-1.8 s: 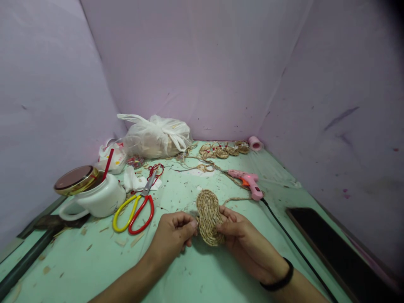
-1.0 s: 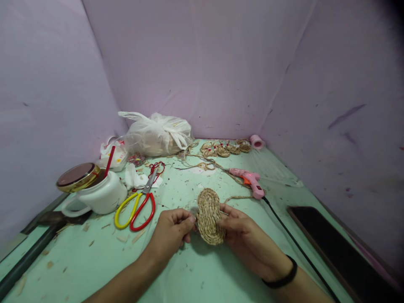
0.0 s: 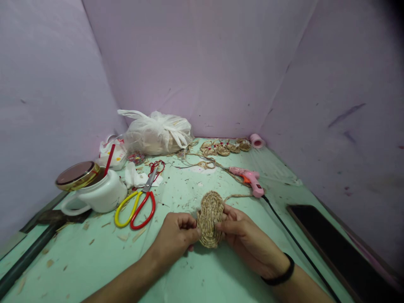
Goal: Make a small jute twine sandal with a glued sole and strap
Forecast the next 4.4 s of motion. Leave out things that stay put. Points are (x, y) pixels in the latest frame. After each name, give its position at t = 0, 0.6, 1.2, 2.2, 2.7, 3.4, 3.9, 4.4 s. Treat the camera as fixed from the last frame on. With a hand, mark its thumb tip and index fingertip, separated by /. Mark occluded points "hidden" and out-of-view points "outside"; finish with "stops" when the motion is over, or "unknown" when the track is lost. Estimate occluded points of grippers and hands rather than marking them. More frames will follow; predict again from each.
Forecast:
coiled jute twine sole with trailing twine: (211, 220) (223, 211) (223, 206) (219, 211) (205, 216) (190, 243) (187, 245) (191, 231)
left hand: (204, 231)/(198, 235) (158, 202)/(159, 206) (136, 210)/(141, 206) (159, 191)/(158, 191) (202, 227)/(199, 219) (188, 246)/(185, 229) (186, 252)/(190, 248) (186, 254)/(189, 251)
right hand: (215, 227)/(207, 205) (223, 210)/(219, 200) (222, 212)/(219, 195) (219, 216)/(211, 200) (222, 212)/(212, 197) (204, 256)/(202, 249) (198, 251)/(189, 250) (197, 247)/(191, 251)

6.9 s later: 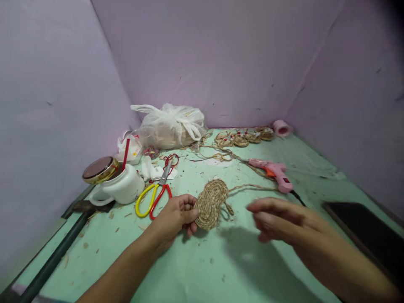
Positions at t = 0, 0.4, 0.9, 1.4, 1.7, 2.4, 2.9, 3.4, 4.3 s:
coiled jute twine sole with trailing twine: (211, 204) (213, 210) (201, 219) (186, 203) (193, 190) (228, 238) (231, 225) (230, 240) (226, 238)
left hand: (204, 212)/(199, 209) (202, 206)/(197, 208) (194, 206)/(191, 211) (179, 195)/(175, 200) (185, 193)/(182, 194) (222, 198)/(215, 206) (212, 182)/(215, 163) (208, 138)/(207, 129) (213, 201)/(215, 213)
right hand: (250, 217)/(243, 209) (234, 216)/(231, 195) (249, 186)/(242, 182) (277, 181)/(271, 168) (240, 206)/(238, 198) (229, 249)/(218, 231) (230, 247)/(223, 225) (232, 271)/(215, 240) (227, 263)/(211, 231)

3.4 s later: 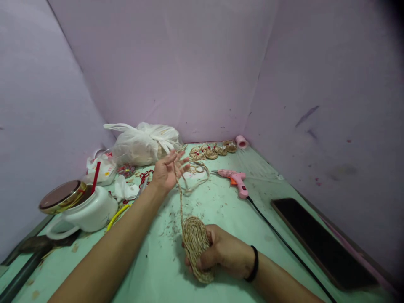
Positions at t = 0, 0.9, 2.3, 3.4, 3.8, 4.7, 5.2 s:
coiled jute twine sole with trailing twine: (197, 248) (195, 247) (191, 244) (184, 232) (186, 229) (182, 229) (177, 231)
pink hot glue gun: (235, 179) (235, 179) (235, 179) (229, 182) (224, 188) (226, 190) (226, 190)
left hand: (178, 157)/(178, 149) (184, 214)/(187, 225) (183, 242)/(185, 251) (176, 230)/(176, 226) (182, 243)/(182, 225) (181, 241)/(185, 233) (178, 229)/(178, 216)
right hand: (197, 276)/(185, 251) (193, 270)/(182, 243) (196, 227)/(196, 225) (225, 198)/(228, 198) (216, 203)/(217, 195) (189, 236)/(185, 240) (190, 239)/(187, 238)

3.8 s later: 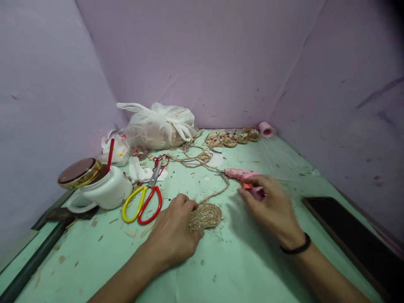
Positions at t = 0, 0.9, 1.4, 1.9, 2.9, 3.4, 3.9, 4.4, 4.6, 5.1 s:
coiled jute twine sole with trailing twine: (203, 217) (199, 217) (194, 218) (201, 221) (201, 224) (201, 229) (201, 229) (199, 215) (203, 220) (204, 213)
left hand: (200, 231)/(198, 212) (198, 228)/(202, 221) (195, 216)/(195, 203) (188, 222)/(186, 215) (190, 223)/(191, 211) (189, 230)/(193, 229) (187, 227)/(192, 230) (187, 217)/(188, 216) (192, 221)/(192, 220) (203, 224)/(195, 208)
right hand: (238, 193)/(240, 184) (208, 225)/(202, 229) (208, 227)/(205, 227) (241, 189)/(246, 184) (244, 190)/(245, 191) (242, 192)/(248, 194) (241, 194)/(246, 193) (243, 191)/(245, 190) (246, 190)/(250, 187) (246, 188)/(251, 186)

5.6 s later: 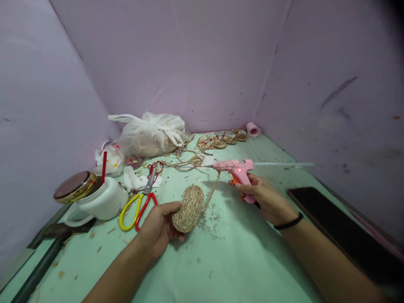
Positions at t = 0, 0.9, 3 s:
pink hot glue gun: (240, 173) (245, 170) (248, 175)
left hand: (185, 206)/(190, 211) (192, 220)/(197, 212) (189, 211)/(193, 202)

